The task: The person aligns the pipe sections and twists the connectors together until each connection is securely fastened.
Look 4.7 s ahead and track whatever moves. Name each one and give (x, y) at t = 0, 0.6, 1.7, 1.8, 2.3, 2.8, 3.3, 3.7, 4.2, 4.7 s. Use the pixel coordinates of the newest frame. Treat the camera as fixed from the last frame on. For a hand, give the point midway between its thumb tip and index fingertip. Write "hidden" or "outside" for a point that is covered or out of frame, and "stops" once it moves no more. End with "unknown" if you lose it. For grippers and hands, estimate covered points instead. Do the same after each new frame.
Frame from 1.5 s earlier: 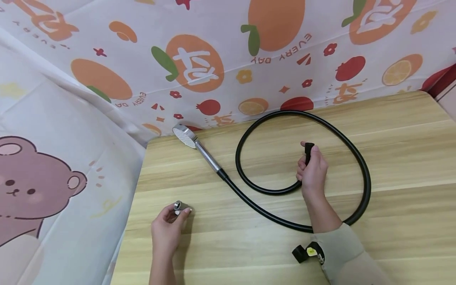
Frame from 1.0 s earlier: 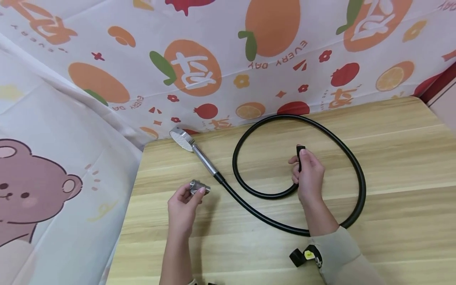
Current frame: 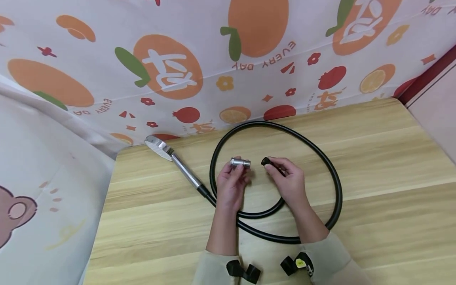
right hand: (256, 164) (245, 167) stops

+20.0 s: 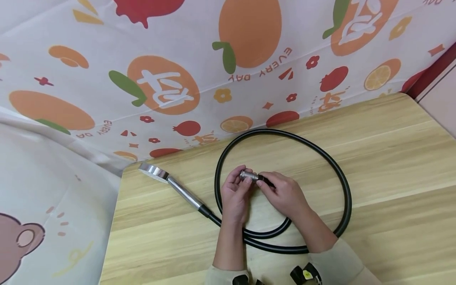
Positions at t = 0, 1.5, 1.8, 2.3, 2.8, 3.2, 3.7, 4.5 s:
silver metal valve connector: (249, 176) (247, 174) (247, 176) (249, 174) (248, 175) (250, 174) (250, 174) (271, 150)
right hand: (247, 180) (247, 178) (246, 179) (247, 178) (247, 179) (249, 178) (249, 179) (266, 163)

